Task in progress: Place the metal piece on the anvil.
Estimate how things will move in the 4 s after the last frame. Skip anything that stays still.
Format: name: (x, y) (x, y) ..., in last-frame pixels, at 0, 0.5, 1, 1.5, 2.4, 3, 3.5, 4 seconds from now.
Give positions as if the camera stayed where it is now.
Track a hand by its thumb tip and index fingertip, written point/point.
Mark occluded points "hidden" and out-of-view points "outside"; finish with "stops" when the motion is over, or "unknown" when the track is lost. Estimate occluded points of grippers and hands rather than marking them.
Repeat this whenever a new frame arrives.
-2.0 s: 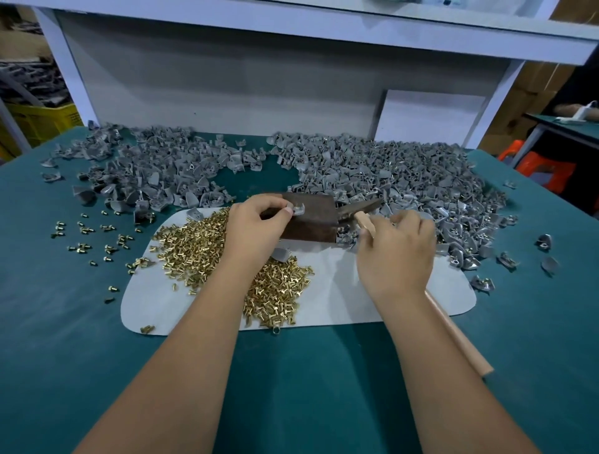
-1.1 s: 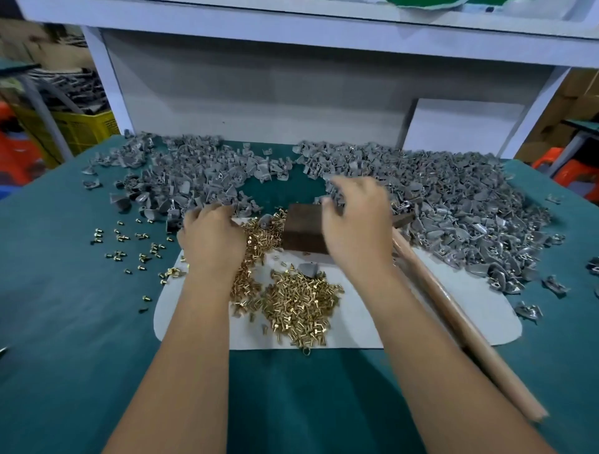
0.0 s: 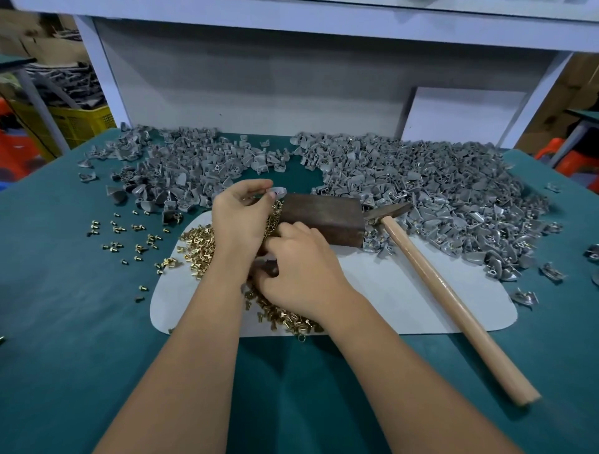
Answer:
small grey metal piece: (277, 193) (259, 182) (267, 184) (296, 200) (303, 212) (311, 211) stops
left hand: (274, 192)/(274, 181) (258, 188)/(258, 179) (270, 186)/(271, 185) (294, 198)/(294, 195) (294, 205)/(303, 195) (308, 213)/(309, 212) (309, 212)/(312, 211) (310, 212)/(314, 209)
right hand: (252, 266)/(268, 262) (254, 271)/(256, 276) (280, 235)/(277, 231) (356, 207)/(353, 208) (339, 210)/(332, 205) (315, 207)/(311, 210) (319, 204)/(314, 212) (315, 204)/(316, 208)

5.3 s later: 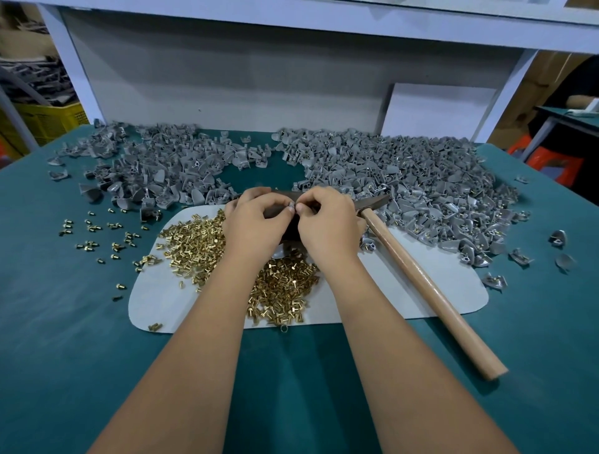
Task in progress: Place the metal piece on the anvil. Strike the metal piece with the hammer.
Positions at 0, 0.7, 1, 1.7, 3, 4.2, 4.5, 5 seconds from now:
wooden-handled hammer: (416, 277) (416, 277) (416, 277) (416, 277) (413, 223) (402, 249) (402, 250) (400, 245)
left hand: (290, 204)/(294, 202) (289, 200)/(294, 202) (290, 199)/(293, 198) (288, 204)/(291, 202) (291, 203)/(289, 199) (233, 145)/(246, 169) (262, 165)/(265, 173) (299, 201)/(293, 194)
right hand: (300, 201)/(293, 206) (316, 189)/(301, 199) (318, 191)/(301, 200) (343, 202)/(341, 192) (364, 194)/(344, 138) (366, 241)/(353, 182) (362, 241)/(349, 181) (362, 231)/(353, 181)

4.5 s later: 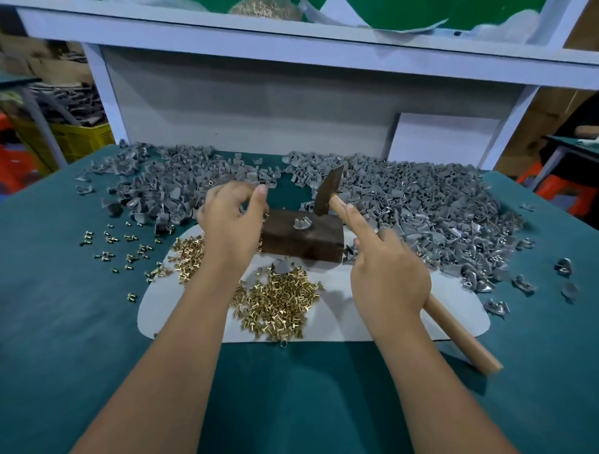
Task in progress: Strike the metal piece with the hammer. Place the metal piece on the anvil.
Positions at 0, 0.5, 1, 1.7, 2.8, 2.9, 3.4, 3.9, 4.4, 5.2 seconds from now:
wooden-handled hammer: (401, 271) (399, 266) (403, 264) (401, 271) (402, 246) (407, 239) (423, 280) (425, 301) (418, 298) (418, 298)
left hand: (270, 186)/(273, 194) (304, 221)/(299, 215) (298, 222)/(301, 224) (295, 222)/(299, 222) (297, 220)/(297, 216) (297, 220)/(299, 219) (297, 221)/(303, 224) (295, 223)/(300, 223) stops
right hand: (364, 262)/(352, 204) (364, 252)/(356, 203) (361, 234)/(341, 189) (357, 237)/(340, 191) (360, 212)/(344, 164) (375, 202)/(367, 156) (392, 242)/(390, 226) (379, 243)/(383, 238) (306, 215)/(306, 222) (309, 220)/(306, 225)

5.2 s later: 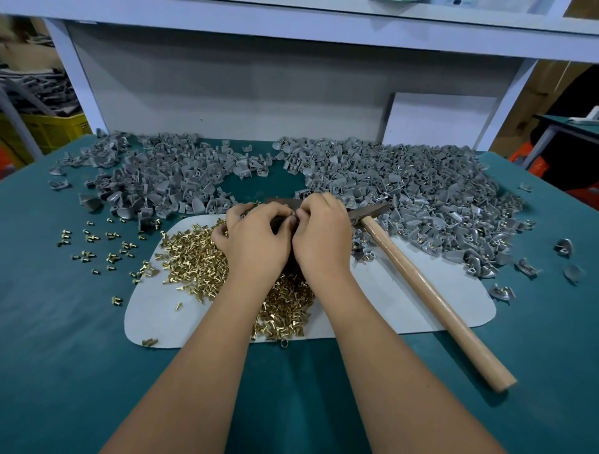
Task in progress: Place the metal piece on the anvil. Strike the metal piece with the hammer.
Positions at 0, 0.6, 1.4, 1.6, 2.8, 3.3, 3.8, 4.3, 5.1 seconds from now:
wooden-handled hammer: (421, 287) (424, 283) (411, 257) (409, 241) (422, 289) (418, 292) stops
right hand: (305, 209)/(302, 214) (384, 247)/(398, 251) (352, 224)/(324, 173) (361, 213)/(337, 156) (384, 237)/(394, 244) (309, 206)/(306, 203) (307, 207)/(309, 203) (311, 211)/(311, 204) (312, 207)/(309, 213)

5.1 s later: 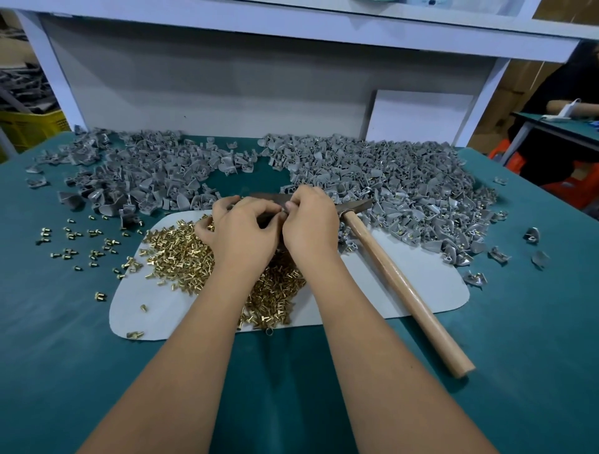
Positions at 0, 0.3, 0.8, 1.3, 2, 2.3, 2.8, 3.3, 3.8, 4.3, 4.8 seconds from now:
wooden-handled hammer: (395, 279) (395, 279) (400, 268) (386, 238) (384, 237) (386, 241) (398, 262) (398, 272) (392, 279) stops
right hand: (295, 201)/(293, 207) (347, 200)/(339, 200) (367, 239)/(381, 238) (345, 213)/(325, 162) (345, 213)/(320, 149) (345, 210)/(319, 152) (376, 232)/(373, 221) (369, 239)/(367, 240) (288, 200)/(285, 205) (289, 201)/(292, 200) (306, 203)/(302, 204)

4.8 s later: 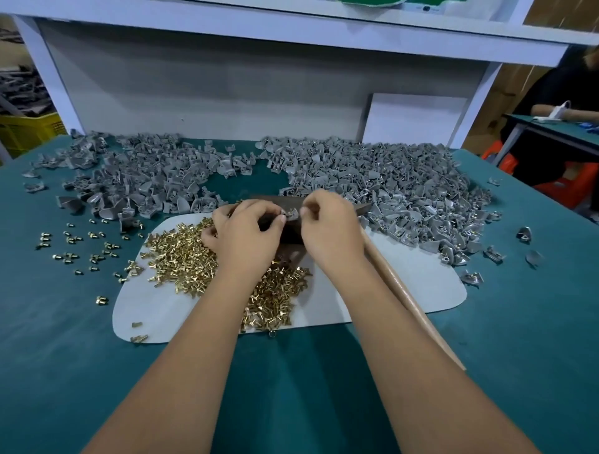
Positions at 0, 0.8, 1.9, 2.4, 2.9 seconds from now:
wooden-handled hammer: (395, 284) (394, 238) (392, 251) (401, 265) (406, 282)
right hand: (306, 206)/(303, 207) (342, 206)/(326, 169) (344, 215)/(321, 170) (375, 230)/(371, 232) (297, 212)/(289, 204)

